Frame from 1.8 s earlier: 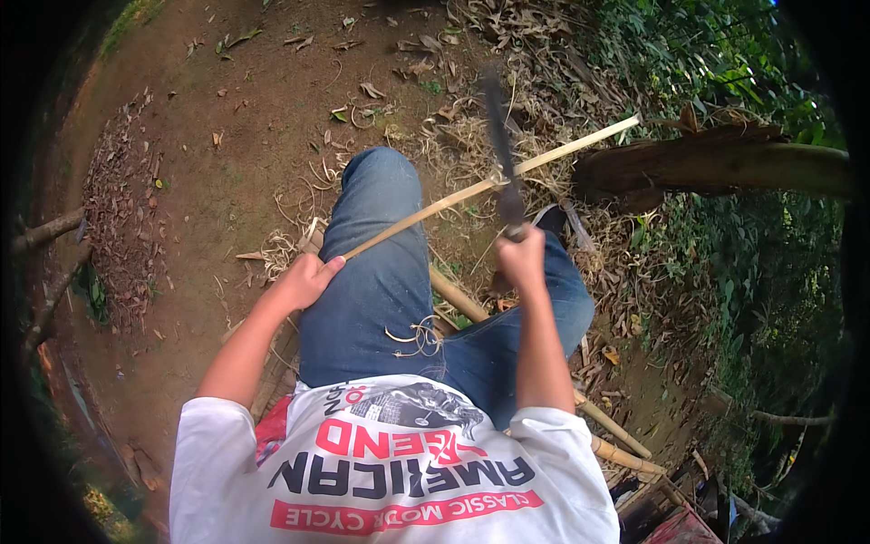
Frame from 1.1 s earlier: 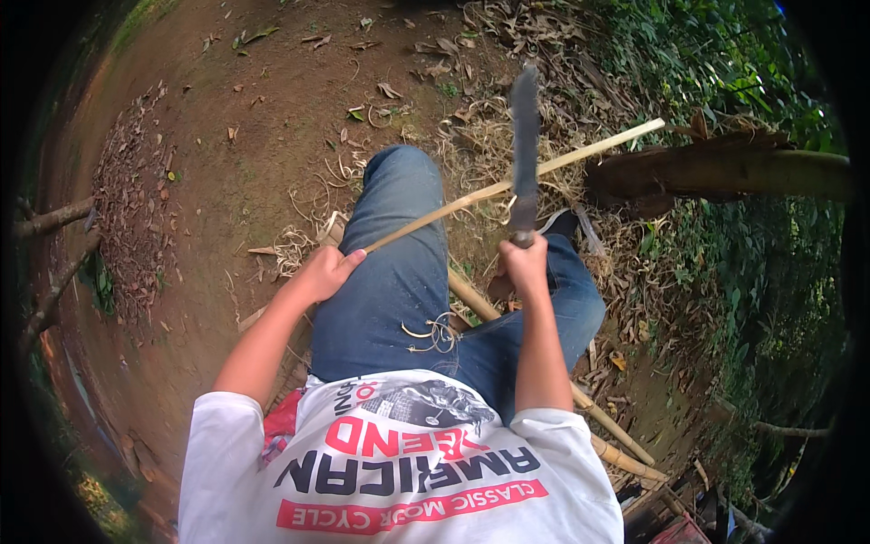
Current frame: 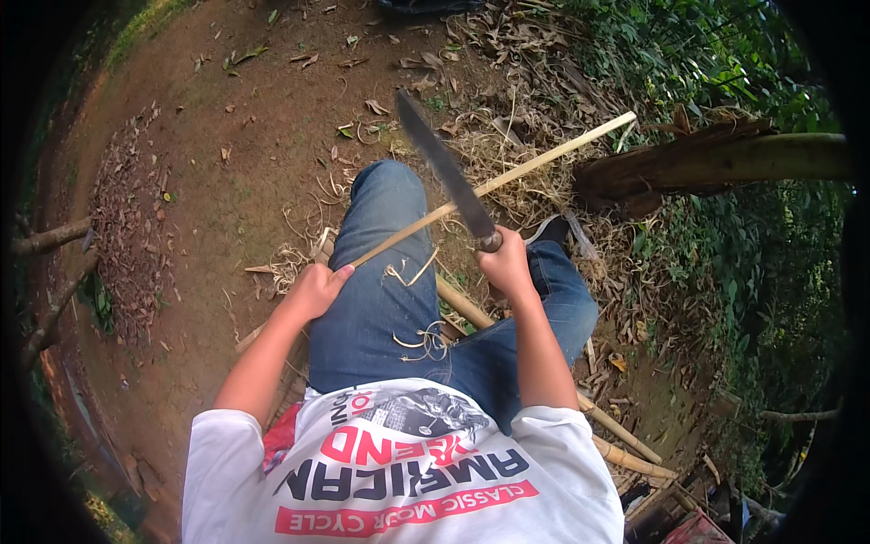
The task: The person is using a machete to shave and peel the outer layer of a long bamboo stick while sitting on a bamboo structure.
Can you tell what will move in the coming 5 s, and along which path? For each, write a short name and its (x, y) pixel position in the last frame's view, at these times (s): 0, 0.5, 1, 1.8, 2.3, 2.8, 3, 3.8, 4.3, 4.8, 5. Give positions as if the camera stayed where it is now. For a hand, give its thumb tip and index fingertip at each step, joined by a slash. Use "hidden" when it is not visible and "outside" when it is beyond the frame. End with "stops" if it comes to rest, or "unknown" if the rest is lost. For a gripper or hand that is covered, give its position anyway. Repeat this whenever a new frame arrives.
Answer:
machete: (454, 182) (455, 173) (474, 203) (530, 255) (507, 260) (477, 254) (438, 249) (417, 218) (530, 192) (485, 191) (560, 190)
long thin bamboo stick: (446, 209) (450, 212) (449, 211) (459, 196) (434, 202) (409, 234) (394, 244) (394, 249) (389, 264) (397, 250) (400, 255)
left hand: (352, 268)/(320, 294) (351, 268)/(316, 293) (350, 267)/(319, 288) (344, 264)/(328, 274) (323, 284)/(310, 292) (308, 308)/(292, 314) (310, 314)/(296, 320) (309, 321)/(298, 325) (304, 317)/(291, 321) (300, 314)/(287, 319) (302, 309)/(289, 312)
right hand: (485, 245)/(487, 235) (488, 242)/(490, 233) (476, 279)/(483, 270) (500, 326)/(511, 324) (494, 334)/(505, 326) (497, 317)/(504, 312) (477, 291)/(486, 283) (472, 269)/(479, 267) (551, 254)/(558, 255) (536, 252)/(543, 252) (591, 249)/(596, 249)

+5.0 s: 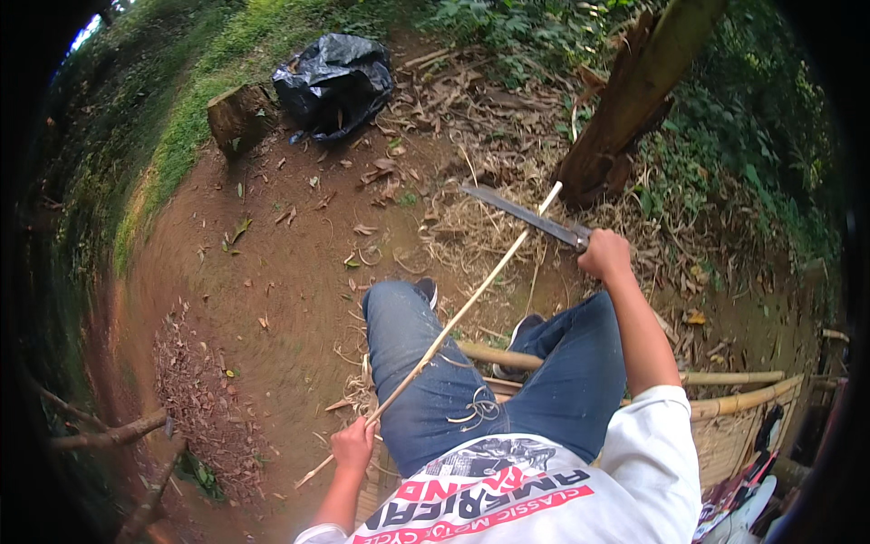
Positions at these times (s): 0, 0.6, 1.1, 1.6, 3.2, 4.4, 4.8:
machete: (533, 220) (548, 208) (568, 200) (520, 238) (512, 261) (440, 303) (477, 285)
long thin bamboo stick: (435, 347) (436, 348) (438, 338) (435, 336) (428, 353) (417, 368) (417, 368)
left hand: (374, 423)/(365, 429) (375, 416)/(365, 423) (368, 418)/(361, 423) (366, 417)/(357, 422) (374, 419)/(367, 419) (404, 391)/(395, 409) (406, 390)/(399, 405)
right hand: (588, 252)/(594, 249) (595, 250)/(601, 246) (608, 251)/(617, 249) (591, 264)/(597, 259) (531, 328)/(541, 335) (482, 328)/(514, 323) (515, 305)/(546, 301)

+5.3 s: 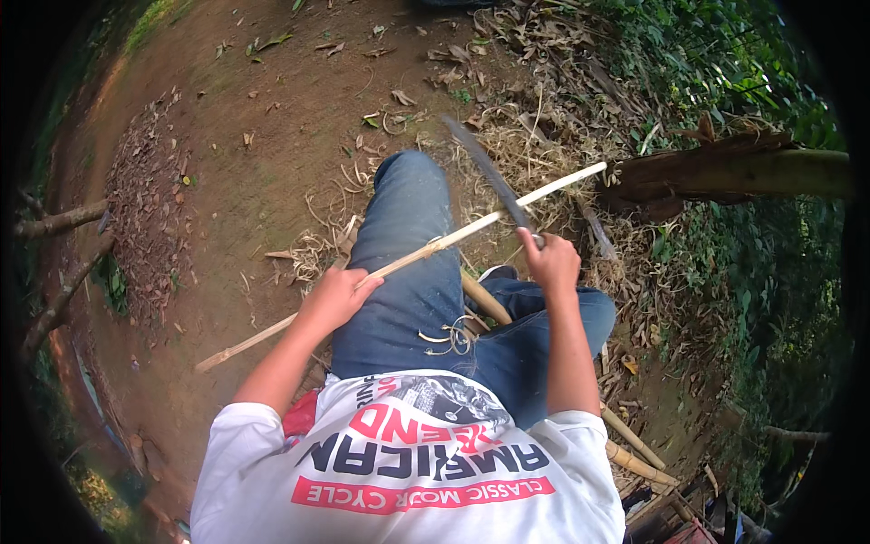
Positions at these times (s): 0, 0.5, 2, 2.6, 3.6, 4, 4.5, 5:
machete: (499, 188) (474, 195) (514, 185) (493, 184) (502, 181) (552, 171) (559, 181) (572, 186)
long thin bamboo stick: (412, 258) (423, 252) (428, 249) (434, 246) (439, 243) stops
left hand: (381, 282)/(360, 291) (387, 277)/(367, 288) (391, 274)/(368, 286) (394, 275)/(374, 285) (396, 273)/(373, 283) (394, 272)/(372, 281) stops
right hand: (523, 231)/(542, 251) (500, 245)/(519, 264) (530, 228)/(549, 252) (512, 234)/(532, 256) (527, 229)/(550, 247) (562, 221)/(582, 244) (577, 221)/(596, 243) (584, 234)/(600, 255)

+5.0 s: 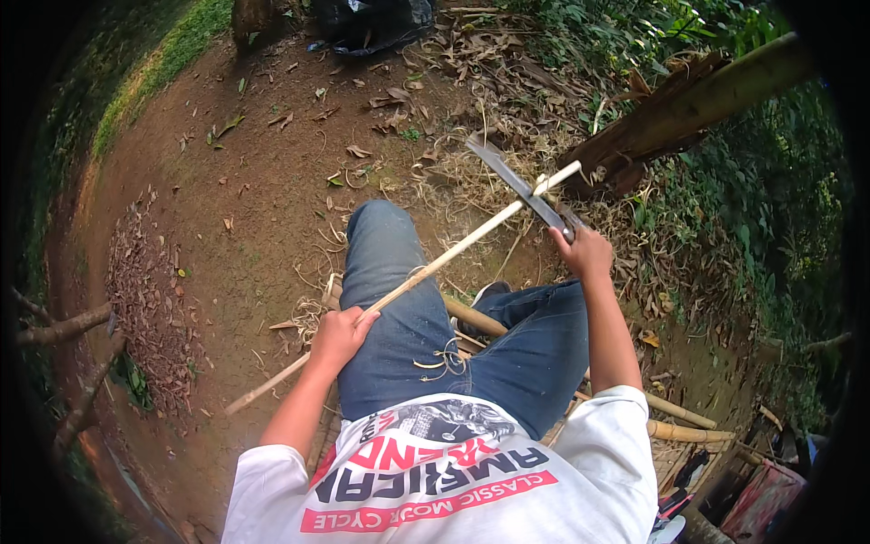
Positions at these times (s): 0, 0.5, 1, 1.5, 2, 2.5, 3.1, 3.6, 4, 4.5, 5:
machete: (522, 189) (514, 190) (460, 222) (461, 225) (483, 208) (542, 187) (500, 204) (607, 208) (611, 239) (507, 217) (574, 230)
long thin bamboo stick: (413, 282) (413, 271) (416, 275) (418, 274) (424, 268) (435, 264) (435, 261) (435, 240) (422, 243) (405, 283) (412, 275)
left hand: (372, 315)/(356, 325) (369, 317)/(355, 328) (372, 317)/(356, 329) (374, 316)/(356, 327) (375, 314)/(359, 323) (376, 311)/(359, 323) (370, 312)/(355, 322) (369, 309)/(356, 323) (363, 308)/(352, 323) (332, 344)/(317, 365) (332, 343)/(319, 363)
right hand: (545, 230)/(570, 244) (539, 241)/(567, 249) (509, 244)/(539, 249) (504, 252)/(535, 255) (521, 247)/(546, 255) (563, 233)/(583, 247) (541, 242)/(568, 252) (624, 249)/(639, 278) (605, 290)/(593, 319) (538, 253)/(559, 265) (576, 264)/(577, 288)

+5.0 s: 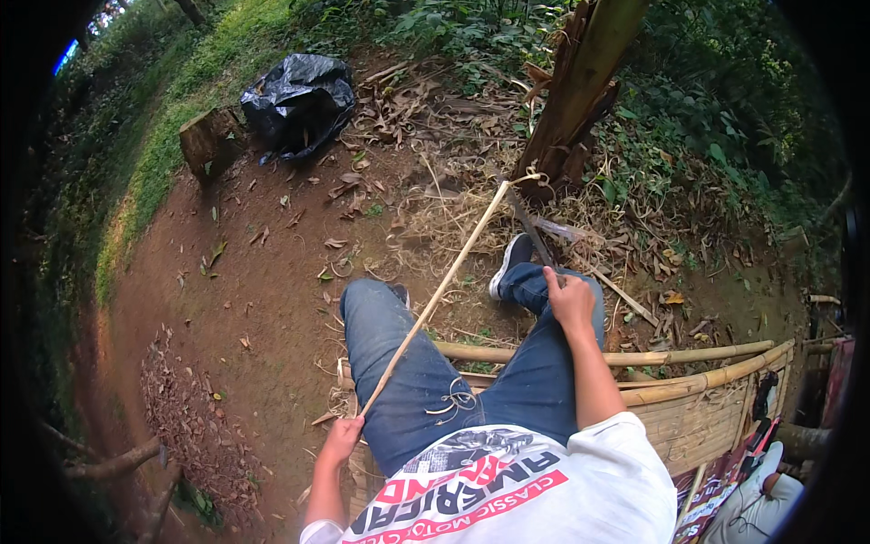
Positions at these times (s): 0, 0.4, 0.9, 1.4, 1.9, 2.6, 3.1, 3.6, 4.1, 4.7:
machete: (534, 238) (540, 250) (511, 176) (550, 221) (509, 251) (459, 284) (465, 280) (460, 293) (426, 311) (398, 330)
long thin bamboo stick: (411, 336) (405, 336) (403, 336) (409, 337) (399, 341) (398, 359) (405, 356) (405, 353) (407, 345) (403, 351)
left hand: (360, 417)/(355, 438) (358, 417)/(352, 439) (360, 420)/(356, 443) (363, 420)/(356, 444) (369, 402)/(366, 424) (367, 407)/(357, 405) (369, 397)/(356, 409) (374, 393)/(364, 409) (379, 395)/(371, 409) (379, 399)/(372, 403)
right hand: (547, 268)/(561, 288) (539, 279)/(547, 295) (531, 212)/(555, 227) (552, 271)/(542, 303) (526, 311)/(530, 340) (491, 337)/(511, 353) (482, 335)/(489, 348) (484, 321)/(488, 332) (462, 355)/(472, 339) (437, 353)/(466, 338)

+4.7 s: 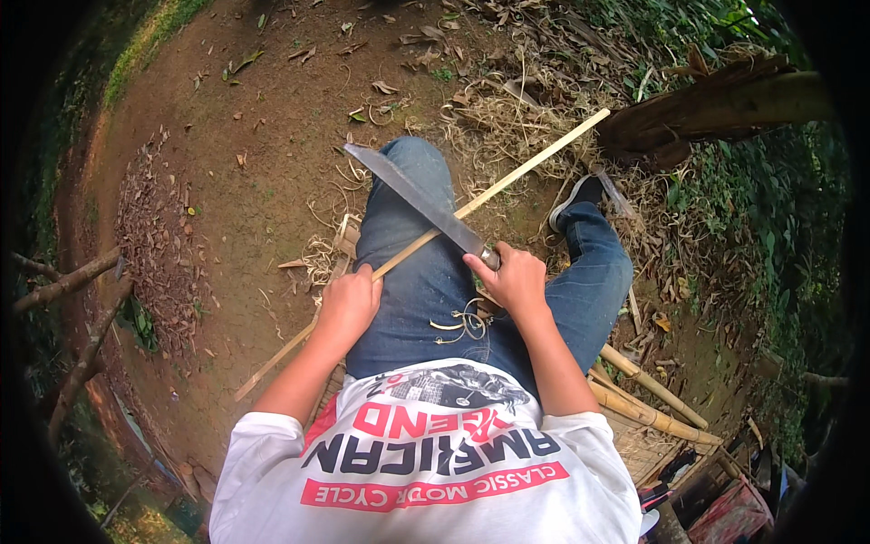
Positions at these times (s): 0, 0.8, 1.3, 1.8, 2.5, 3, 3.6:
machete: (432, 211) (434, 203) (493, 175) (460, 174) (513, 164) (458, 178) (487, 164)
long thin bamboo stick: (427, 237) (426, 231) (429, 225) (434, 222) (430, 224) (436, 221) (437, 222)
left hand: (377, 280)/(365, 281) (376, 273)/(364, 278) (383, 264)/(365, 280) (392, 254)/(363, 276) stops
right hand: (467, 258)/(499, 256) (466, 247)/(496, 252) (526, 222)/(549, 235) (492, 221)/(513, 240) (538, 209)/(565, 224) (497, 218)/(530, 230) (521, 205)/(549, 222)

